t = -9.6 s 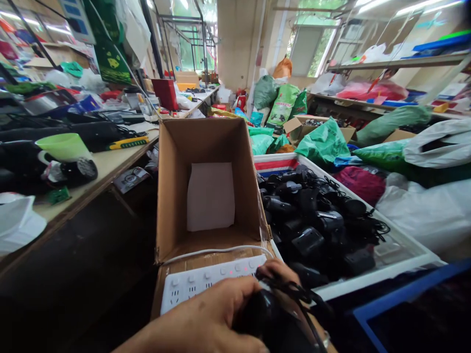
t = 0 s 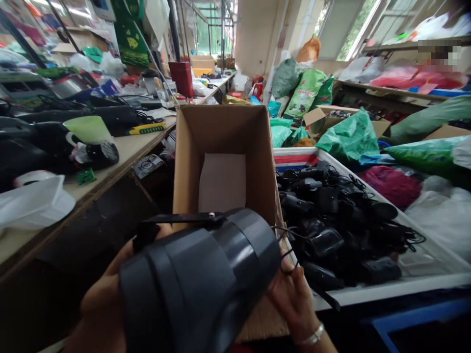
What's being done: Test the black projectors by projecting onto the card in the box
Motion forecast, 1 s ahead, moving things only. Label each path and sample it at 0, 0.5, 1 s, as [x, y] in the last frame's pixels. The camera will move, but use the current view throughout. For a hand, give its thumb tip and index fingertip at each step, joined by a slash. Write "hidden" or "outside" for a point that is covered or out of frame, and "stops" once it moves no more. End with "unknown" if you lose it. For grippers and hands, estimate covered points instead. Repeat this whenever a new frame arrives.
right hand: [296, 265]/[270, 238] [285, 264]/[312, 230] [284, 270]/[281, 266]

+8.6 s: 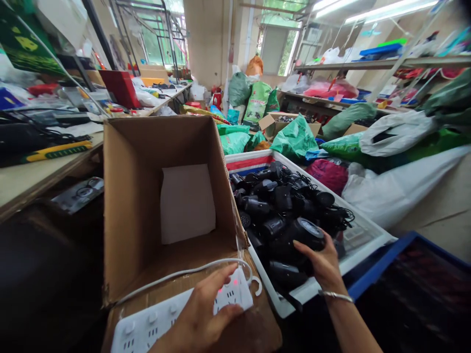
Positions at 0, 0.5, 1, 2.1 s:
black projector with cord: [303, 238] [307, 279] [271, 306] [128, 292]
left hand: [232, 310]/[236, 268] [280, 329]/[276, 258] [235, 340]/[250, 321] [75, 339]/[95, 296]
right hand: [296, 238]/[310, 228] [326, 280]/[316, 253] [278, 265]/[260, 269] [240, 288]/[237, 285]

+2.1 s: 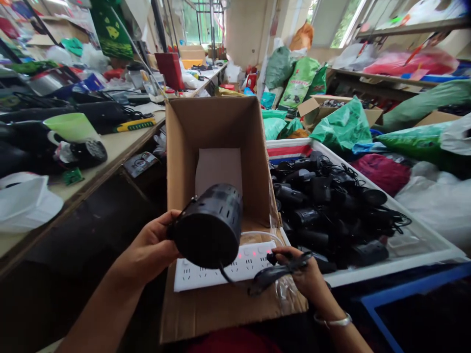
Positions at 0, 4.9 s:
black projector with cord: [210, 226] [228, 234]
left hand: [186, 242]/[189, 223] [207, 261]/[206, 238]

